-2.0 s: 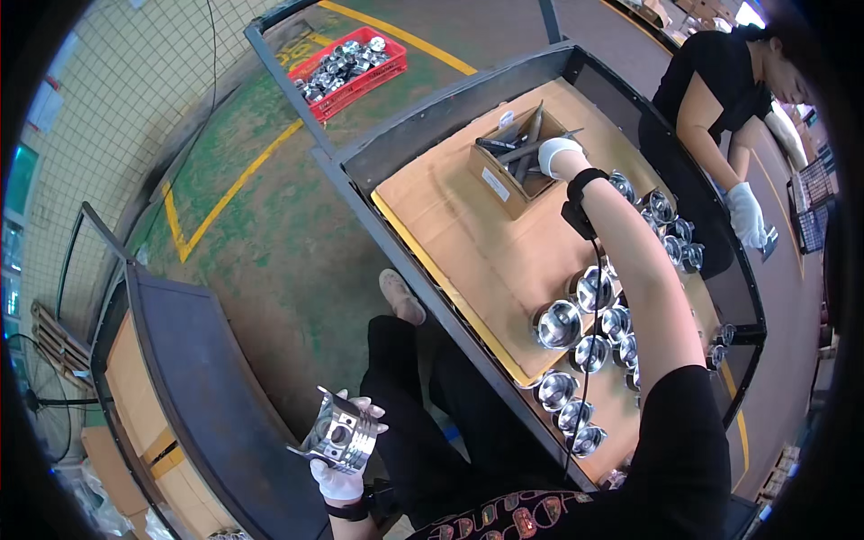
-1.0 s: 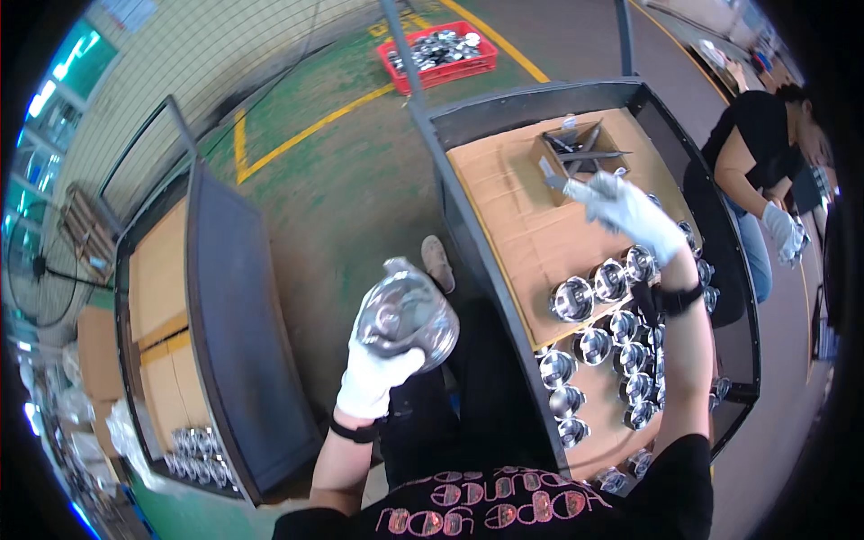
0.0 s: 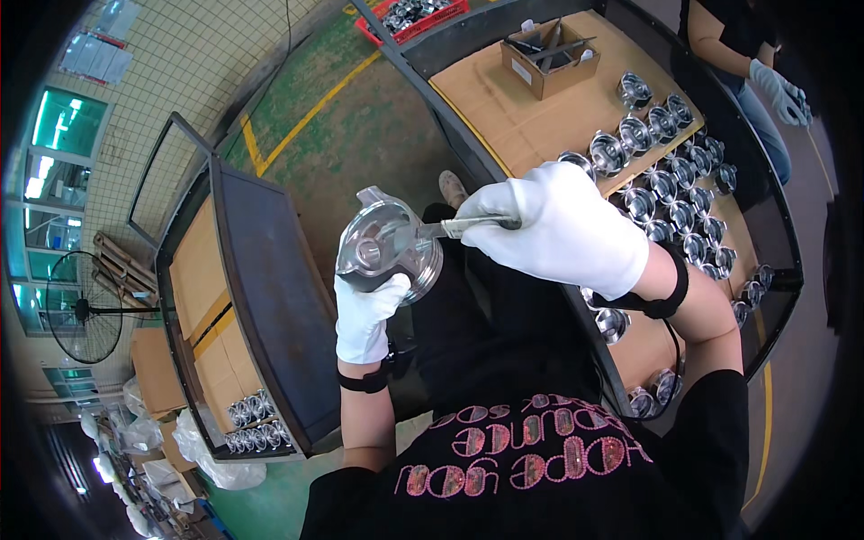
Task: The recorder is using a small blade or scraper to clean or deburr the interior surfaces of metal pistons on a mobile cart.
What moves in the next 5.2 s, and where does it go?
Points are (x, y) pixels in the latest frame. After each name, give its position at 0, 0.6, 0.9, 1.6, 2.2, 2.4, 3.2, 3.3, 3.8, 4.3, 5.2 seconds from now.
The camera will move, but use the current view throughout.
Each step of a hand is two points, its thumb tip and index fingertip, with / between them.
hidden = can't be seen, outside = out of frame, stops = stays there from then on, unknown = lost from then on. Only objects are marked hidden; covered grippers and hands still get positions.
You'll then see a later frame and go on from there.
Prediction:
left hand: (407, 276)/(376, 222) (414, 274)/(381, 221) (412, 276)/(378, 221) (415, 278)/(375, 219) (404, 275)/(372, 222) (409, 274)/(375, 218) (412, 274)/(379, 223) (415, 275)/(378, 220) (407, 276)/(374, 224) (406, 280)/(380, 229) (429, 279)/(383, 216)
right hand: (478, 233)/(478, 221) (477, 227)/(484, 219) (477, 227)/(484, 220) (463, 230)/(477, 221) (464, 229)/(477, 218) (464, 227)/(477, 217) (465, 230)/(472, 219) (465, 229)/(474, 217) (462, 230)/(477, 218) (471, 226)/(482, 222) (480, 224)/(495, 213)

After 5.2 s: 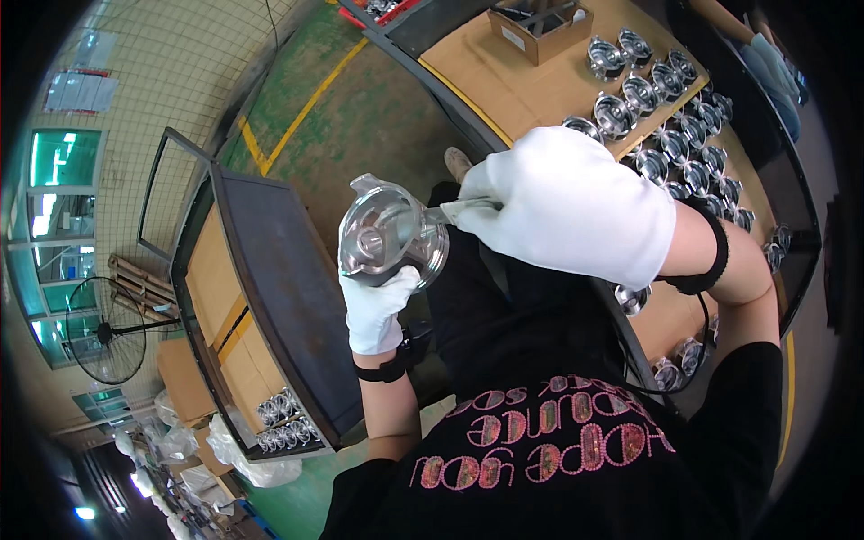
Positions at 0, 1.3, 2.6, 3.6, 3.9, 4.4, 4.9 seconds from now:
shiny metal piston: (393, 236) (398, 209) (373, 228) stops
small scraper blade: (456, 209) (501, 183) (400, 213) hidden hidden hidden hidden
left hand: (426, 272)/(376, 210) (445, 228)/(348, 190) (380, 248)/(359, 207) stops
right hand: (468, 212)/(485, 198) (507, 190)/(501, 191) (424, 250)/(436, 191) stops

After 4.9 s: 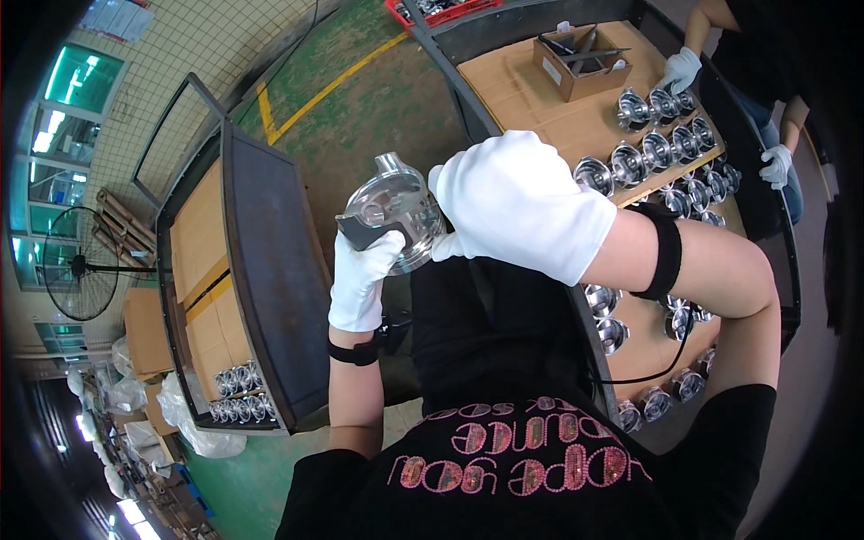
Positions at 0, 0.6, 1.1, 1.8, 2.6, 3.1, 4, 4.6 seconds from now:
shiny metal piston: (393, 216) (391, 217) (395, 219) (393, 221) (393, 220) (384, 219) (400, 211) (430, 205)
left hand: (396, 238)/(380, 192) (396, 239)/(384, 193) (402, 242)/(386, 192) (397, 240)/(384, 195) (398, 242)/(384, 196) (402, 250)/(375, 185) (416, 236)/(391, 182) (463, 236)/(428, 165)
right hand: (443, 248)/(467, 191) (443, 245)/(466, 188) (449, 249)/(473, 193) (446, 248)/(468, 193) (446, 246)/(471, 193) (455, 255)/(478, 190) (447, 236)/(478, 177) (565, 53)/(566, 46)

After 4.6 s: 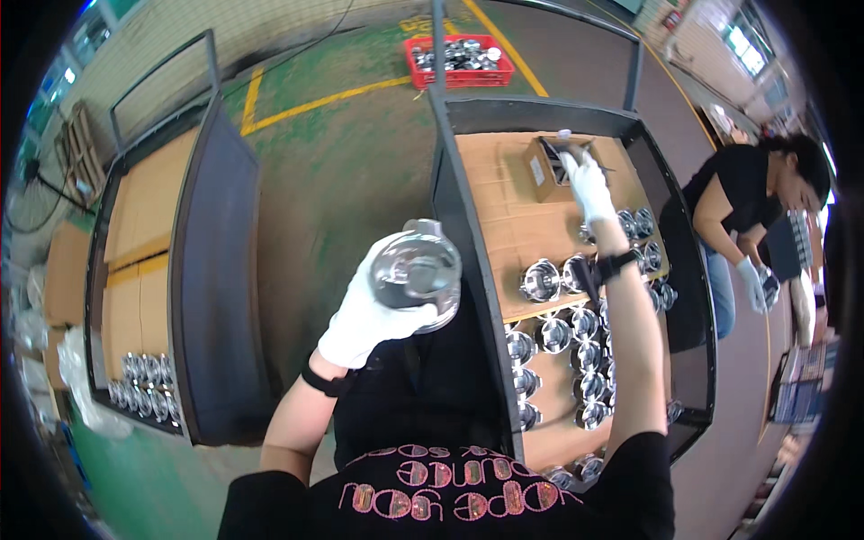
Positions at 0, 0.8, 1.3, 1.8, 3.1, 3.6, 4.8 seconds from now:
shiny metal piston: (417, 275) (454, 290) (449, 302) (446, 306) (484, 290) (505, 338) (494, 350)
left hand: (441, 315)/(426, 236) (440, 333)/(435, 245) (434, 283)/(435, 279) (425, 284)/(426, 290) (430, 297)/(428, 277) (496, 358)/(487, 298) (485, 368)/(490, 317)
right hand: (571, 169)/(573, 161) (497, 267)/(448, 270) (470, 305)/(468, 274) (492, 290)/(424, 302) (458, 320)/(514, 274) (540, 292)/(502, 269) (512, 348)/(502, 311)

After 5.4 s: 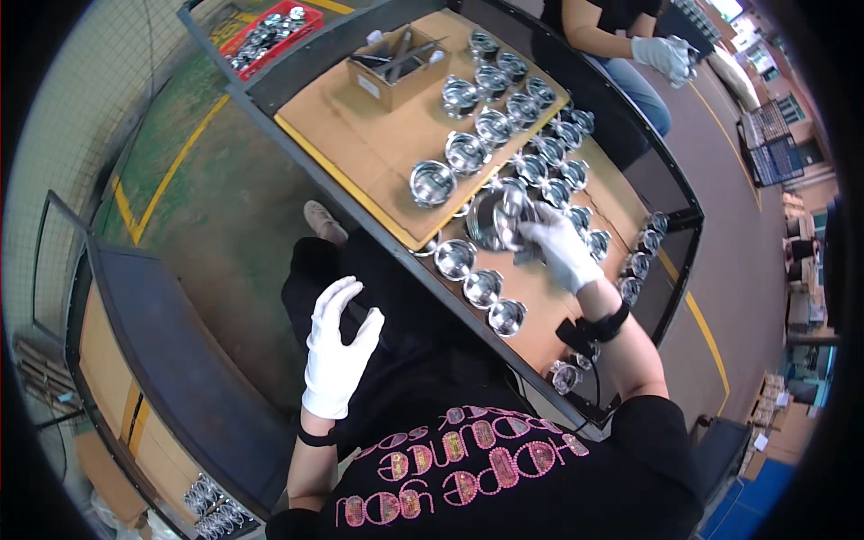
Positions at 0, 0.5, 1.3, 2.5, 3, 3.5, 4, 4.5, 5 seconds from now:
shiny metal piston: (501, 219) (425, 115) stops
shiny metal piston: (506, 317) (506, 317) (503, 317) (357, 239) (302, 269) (307, 271) (302, 274) (311, 261) (320, 248)
left hand: (377, 319)/(357, 288) (327, 334)/(309, 314) (362, 323)/(350, 301) (362, 271)/(370, 243) (353, 272)/(302, 241) (351, 277)/(307, 244) (364, 274)/(293, 251) (365, 275)/(308, 244) (365, 279)/(311, 240)
right hand: (517, 227)/(509, 210) (425, 102)/(420, 106) (497, 313)/(494, 317) (415, 207)/(397, 189) (385, 211)/(344, 226) (390, 202)/(339, 225) (382, 214)/(331, 243) (395, 198)/(335, 232) (358, 266)/(376, 191)

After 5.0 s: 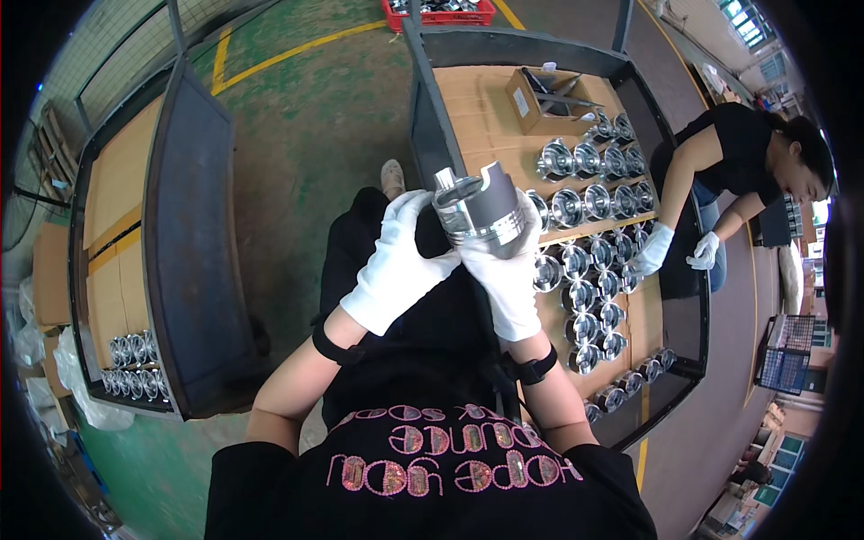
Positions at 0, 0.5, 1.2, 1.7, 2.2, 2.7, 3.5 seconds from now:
shiny metal piston: (478, 207) (467, 219) (486, 258) (483, 250) (500, 204) (530, 169) (521, 162)
left hand: (448, 255)/(428, 193) (472, 246)/(438, 193) (489, 292)/(471, 208) (491, 296)/(470, 209) (459, 273)/(447, 189) (430, 261)/(424, 215) (422, 279)/(424, 245)
right hand: (462, 241)/(508, 191) (510, 221)/(478, 198) (532, 209)/(477, 190) (499, 249)/(491, 223) (521, 209)/(511, 210) (546, 158)/(534, 155) (509, 313)/(507, 315)

